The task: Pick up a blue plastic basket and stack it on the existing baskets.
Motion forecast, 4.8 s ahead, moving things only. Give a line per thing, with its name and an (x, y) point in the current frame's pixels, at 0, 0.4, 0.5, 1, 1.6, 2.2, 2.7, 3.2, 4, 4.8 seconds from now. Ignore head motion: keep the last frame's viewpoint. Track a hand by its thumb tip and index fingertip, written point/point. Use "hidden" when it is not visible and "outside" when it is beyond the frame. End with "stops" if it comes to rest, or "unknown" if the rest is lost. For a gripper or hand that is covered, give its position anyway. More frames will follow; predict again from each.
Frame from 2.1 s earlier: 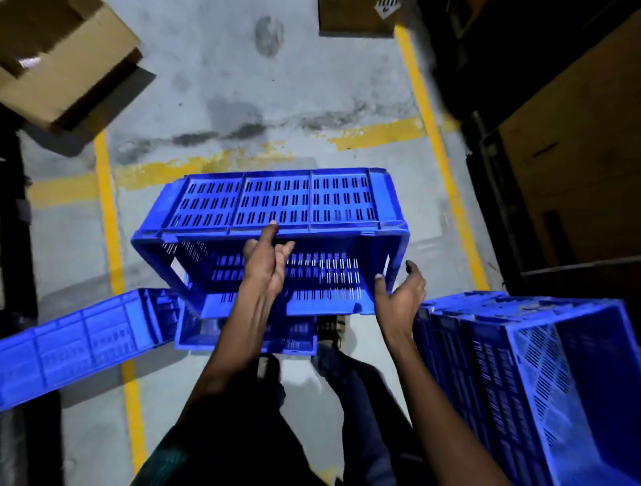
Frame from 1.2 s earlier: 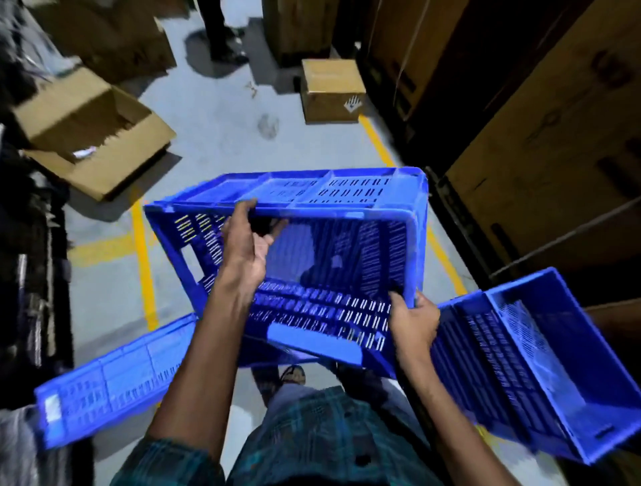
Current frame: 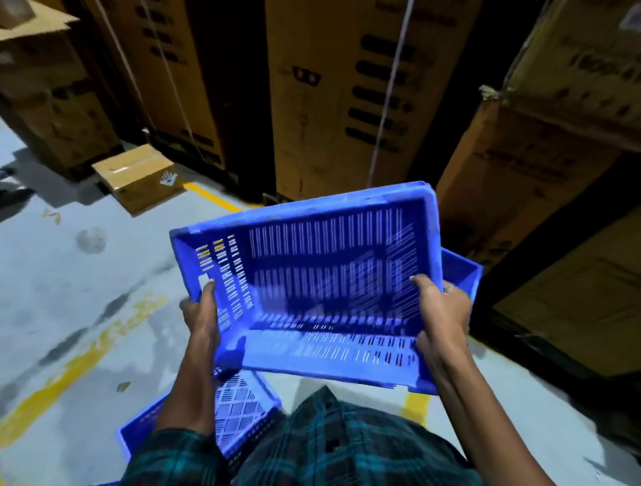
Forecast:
blue plastic basket with solid bottom: (316, 288) (391, 281) (402, 277) (410, 271) (411, 273) (399, 280) (395, 276) (408, 273) (417, 275) (420, 270)
left hand: (217, 277)/(215, 291) (324, 227)/(320, 243) (343, 217)/(337, 232) (367, 180)/(366, 190) (375, 177)/(373, 189) (378, 195)/(368, 202) (370, 210)/(354, 212) (372, 210)/(360, 211) (372, 217)/(362, 215) (384, 233)/(372, 240)
right hand: (421, 273)/(426, 281) (524, 264)/(521, 281) (536, 258)/(531, 274) (513, 244)/(508, 254) (501, 242)/(505, 251) (483, 254)/(485, 257) (477, 279)/(481, 283) (485, 277)/(485, 277) (485, 269)/(495, 269) (447, 271)/(459, 266)

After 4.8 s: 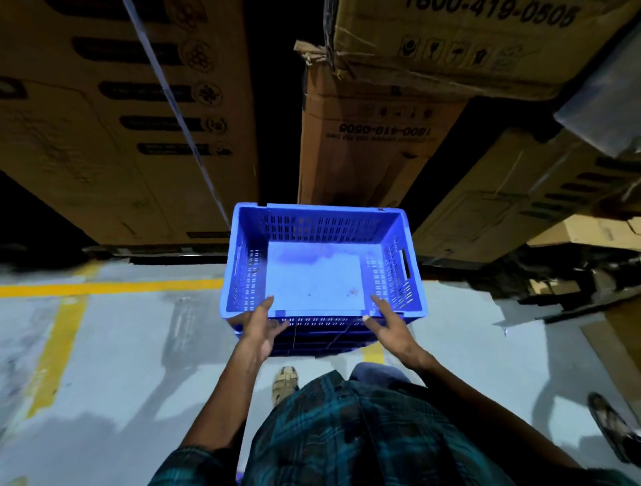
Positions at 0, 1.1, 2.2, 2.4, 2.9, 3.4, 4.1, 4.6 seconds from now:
blue plastic basket with solid bottom: (322, 267) (330, 326) stops
blue plastic basket with lattice bottom: outside outside outside outside outside (244, 485) outside (248, 426)
left hand: (270, 299)/(260, 304) outside outside outside outside outside outside outside
right hand: (366, 319)/(372, 297) outside outside/(217, 483) outside outside outside outside outside

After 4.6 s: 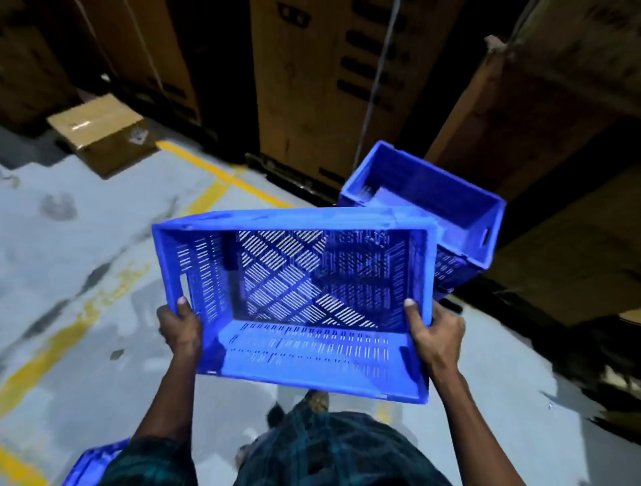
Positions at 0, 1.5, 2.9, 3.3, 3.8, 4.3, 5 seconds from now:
blue plastic basket with lattice bottom: (301, 301) (468, 157) (459, 154) (461, 150) (456, 137) (453, 132) hidden
left hand: (181, 297)/(180, 309) (380, 113)/(368, 120) (383, 124)/(377, 124) (416, 136)/(414, 118) (436, 177)/(438, 164) (491, 181)/(496, 178) (536, 472)/(541, 482)
right hand: (416, 299)/(422, 322) (559, 198)/(551, 214) (538, 189)/(544, 203) (523, 195)/(551, 190) (472, 189)/(486, 193) (509, 213)/(525, 204) outside

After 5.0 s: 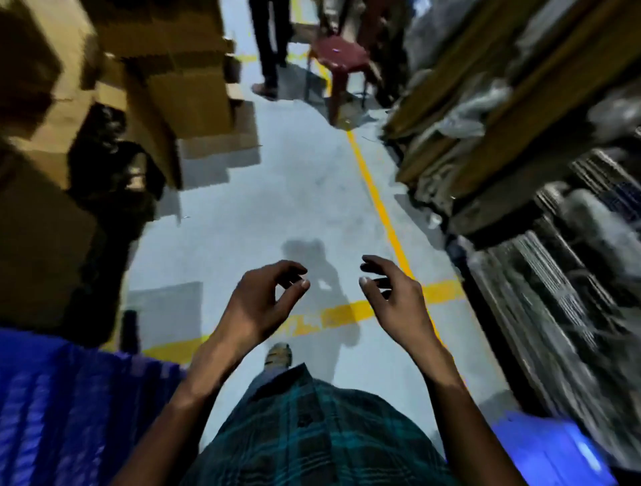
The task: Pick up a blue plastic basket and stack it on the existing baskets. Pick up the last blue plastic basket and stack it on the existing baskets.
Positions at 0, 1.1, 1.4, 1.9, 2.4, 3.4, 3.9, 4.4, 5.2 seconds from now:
blue plastic basket with lattice bottom and white label: (551, 453) (551, 453) (551, 453) outside (534, 458) (505, 342) (481, 365) (374, 419) outside
left hand: (311, 281)/(311, 273) (592, 455)/(591, 456) (578, 481)/(571, 478) (496, 485)/(493, 479) (510, 431)/(492, 419) (538, 359)/(510, 332) (544, 387)/(506, 374) (477, 484)/outside outside
right hand: (370, 280)/(370, 261) outside outside outside (512, 465)/(499, 476) (559, 389)/(576, 392) (635, 393)/(623, 395) (494, 394)/(496, 408) (302, 395)/(303, 391)

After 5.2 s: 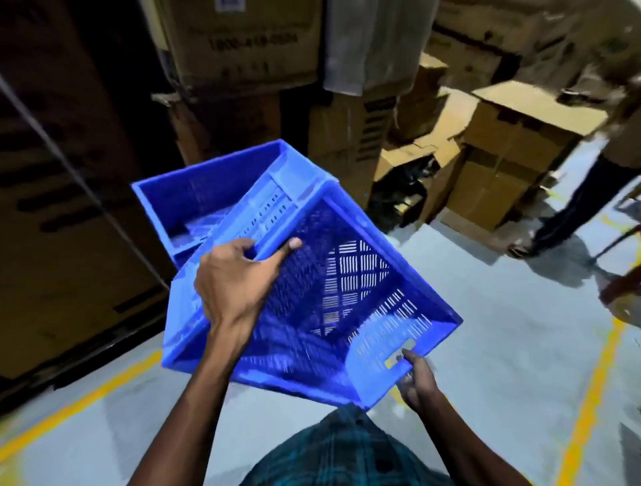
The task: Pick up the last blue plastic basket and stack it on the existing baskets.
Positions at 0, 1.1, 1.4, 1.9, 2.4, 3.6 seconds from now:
blue plastic basket with lattice bottom and white label: (306, 286) (289, 185) (259, 155) (241, 143) (238, 145) (246, 136)
left hand: (295, 235)/(259, 267) (149, 169)/(156, 214) (130, 136)/(130, 173) (120, 129)/(123, 151) (118, 131)/(102, 143) (243, 169)/(229, 138)
right hand: (401, 355)/(404, 354) (370, 134)/(371, 143) (332, 100)/(337, 108) (304, 96)/(305, 98) (302, 98)/(308, 101) (284, 156)/(282, 132)

